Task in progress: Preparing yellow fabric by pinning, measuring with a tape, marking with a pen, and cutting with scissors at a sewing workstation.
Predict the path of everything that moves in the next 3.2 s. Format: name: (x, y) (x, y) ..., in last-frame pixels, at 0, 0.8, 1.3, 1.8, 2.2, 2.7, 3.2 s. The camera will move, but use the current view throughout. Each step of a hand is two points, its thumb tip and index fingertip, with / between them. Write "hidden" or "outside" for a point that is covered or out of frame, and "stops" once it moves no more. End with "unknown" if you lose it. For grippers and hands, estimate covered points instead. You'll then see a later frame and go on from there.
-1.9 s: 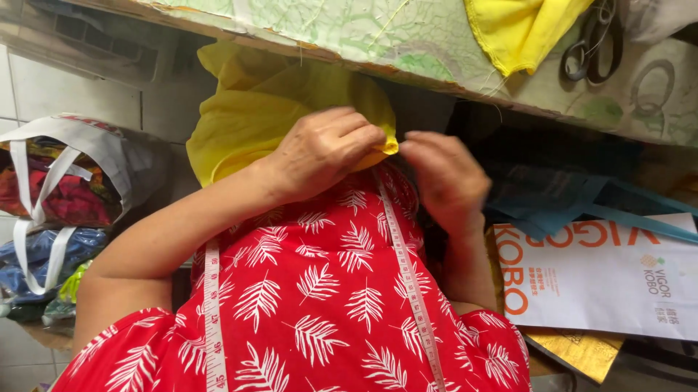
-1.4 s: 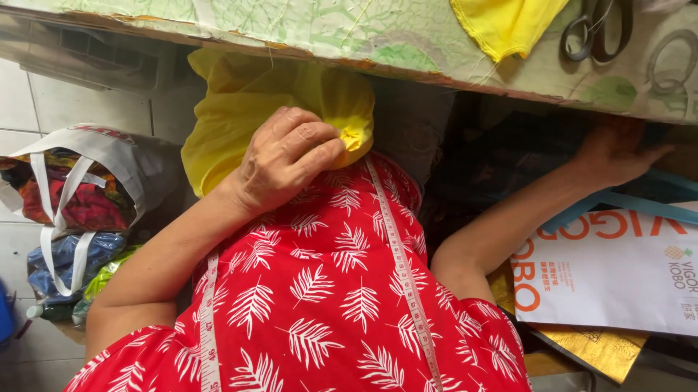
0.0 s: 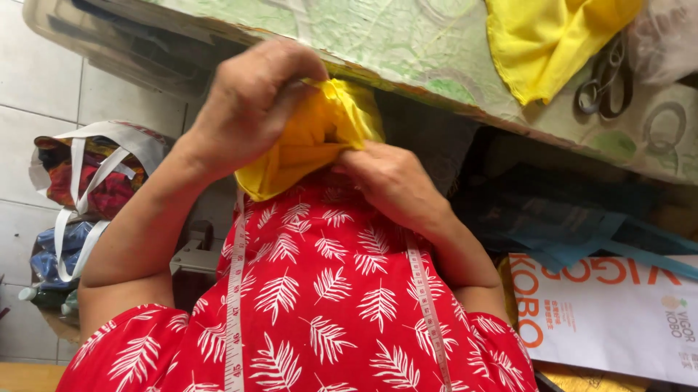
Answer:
large yellow fabric piece: (311, 133) (305, 102) (306, 104) (310, 99) (313, 102) (314, 88) (315, 82)
left hand: (306, 82)/(317, 77) (354, 135)/(360, 133) (344, 125)/(346, 122) (359, 140)/(350, 145) (356, 154)/(351, 147) (357, 130)/(351, 129) (361, 115)/(354, 119)
right hand: (343, 173)/(350, 174) (367, 141)/(370, 129) (374, 143)/(373, 138) (392, 139)/(390, 125) (370, 116)/(369, 112) (368, 121)/(367, 118) (369, 117)/(366, 109)

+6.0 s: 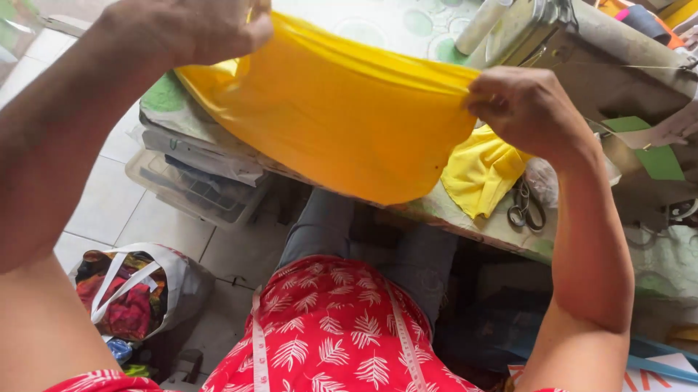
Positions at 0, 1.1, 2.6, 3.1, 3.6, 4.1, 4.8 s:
large yellow fabric piece: (338, 114) (312, 107) (320, 105) (318, 100) (315, 111) stops
left hand: (271, 33)/(269, 23) (305, 98)/(306, 92) (312, 103)/(309, 99) (316, 106)/(314, 102) (310, 104)/(319, 98) (304, 106)/(318, 109) (319, 124)/(328, 104)
right hand: (471, 107)/(469, 101) (361, 127)/(352, 115) (346, 121)/(340, 116) (339, 124)/(340, 122) (345, 133)/(351, 130) stops

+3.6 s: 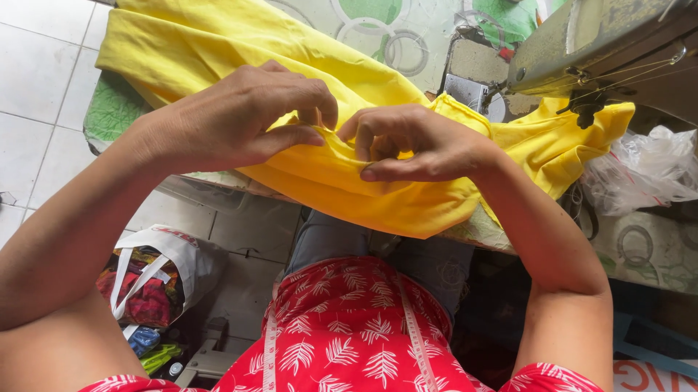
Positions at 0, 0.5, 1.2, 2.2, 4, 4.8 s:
large yellow fabric piece: (322, 147) (321, 145) (323, 147) (335, 150) (350, 147) (354, 135)
left hand: (314, 137)/(326, 129) (306, 142)/(326, 146) (329, 159)/(339, 136) (335, 142)/(333, 136) (321, 103)/(314, 106) (346, 109)/(337, 117)
right hand: (365, 177)/(374, 169) (367, 173)/(371, 164) (369, 177)/(379, 171) (376, 166)/(386, 161) outside unknown

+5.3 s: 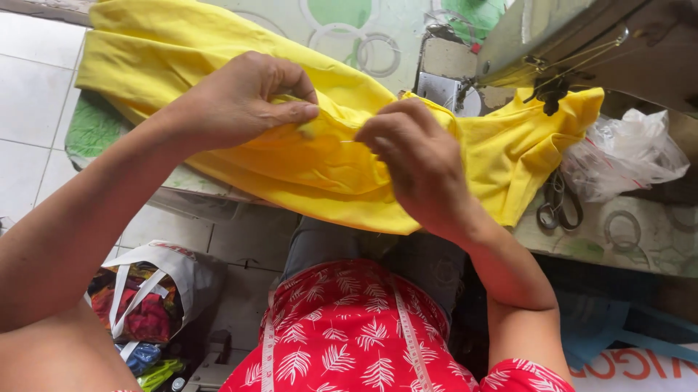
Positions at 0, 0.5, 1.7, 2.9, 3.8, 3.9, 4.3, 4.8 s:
large yellow fabric piece: (305, 142) (280, 148) (279, 153) (303, 140) (317, 142) (331, 156) (311, 171) (314, 169)
green-headed sewing pin: (349, 142) (314, 126) (313, 134) (261, 171) hidden hidden hidden hidden
left hand: (318, 111)/(313, 118) (314, 111)/(309, 117) (314, 115)/(309, 118) (256, 166)/(263, 161) (311, 160)/(291, 153) (340, 154)/(320, 148) (397, 147)/(389, 151) (399, 155)/(392, 131)
right hand: (374, 136)/(360, 133) (331, 131)/(322, 123) (315, 135)/(321, 132) (377, 180)/(386, 152) (426, 136)/(434, 129) (429, 137)/(434, 126) (435, 136)/(442, 128) (442, 135)/(448, 131)

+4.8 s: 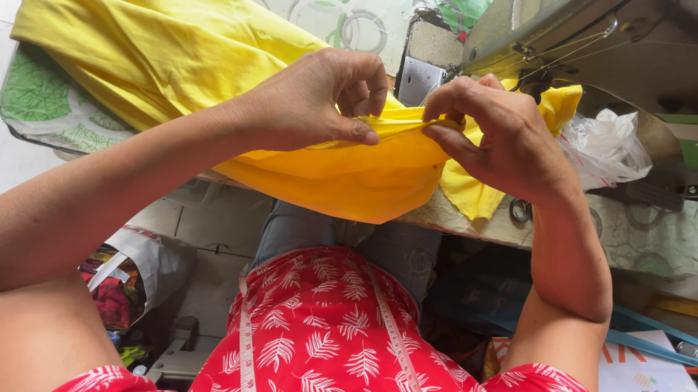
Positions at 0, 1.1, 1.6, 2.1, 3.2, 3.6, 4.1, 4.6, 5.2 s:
large yellow fabric piece: (289, 152) (263, 100) (262, 97) (260, 98) (260, 101) (260, 103) (264, 107) (263, 109) (261, 113)
left hand: (380, 142)/(374, 116) (377, 117)/(367, 125) (385, 133)/(372, 128) (390, 133)/(376, 136) (380, 140)/(381, 137) (376, 139)/(374, 144) (381, 149)/(375, 152) (379, 146)/(372, 148) (356, 147)/(360, 116)
right hand: (424, 123)/(431, 120) (415, 123)/(412, 121) (417, 122)/(422, 127) (418, 128)/(425, 134) (416, 142)/(422, 143) (415, 145)/(425, 143) (416, 151)/(426, 153) (416, 148)/(431, 148) (378, 147)/(385, 133)

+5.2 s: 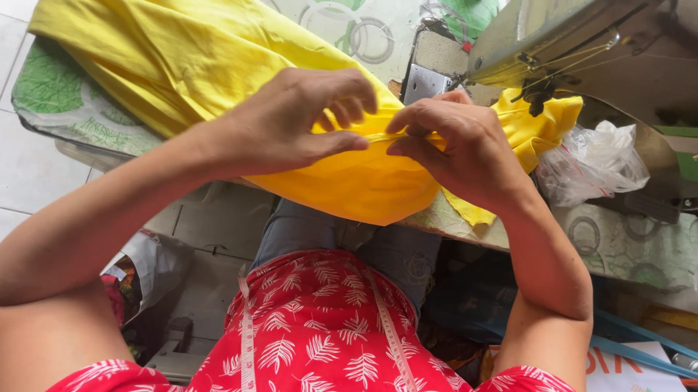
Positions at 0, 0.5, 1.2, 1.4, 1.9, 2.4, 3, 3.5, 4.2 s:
large yellow fabric piece: (273, 109) (298, 131) (305, 138) (252, 107) (249, 103) (260, 106) (256, 92) (264, 85) (260, 84)
left hand: (364, 145)/(370, 114) (293, 117)/(285, 117) (283, 117)/(296, 122) (344, 140)/(353, 118) (365, 140)/(364, 111) (374, 110)/(388, 110) (369, 125)/(372, 102) (373, 128)/(381, 109) (376, 139)/(382, 122)
right hand: (385, 146)/(392, 133) (391, 130)/(398, 125) (373, 133)/(377, 131) (376, 132)/(378, 129) (381, 132)/(385, 129) (381, 129)/(395, 132) (385, 129)/(386, 127) (388, 132)/(382, 126) (391, 133)/(390, 124)

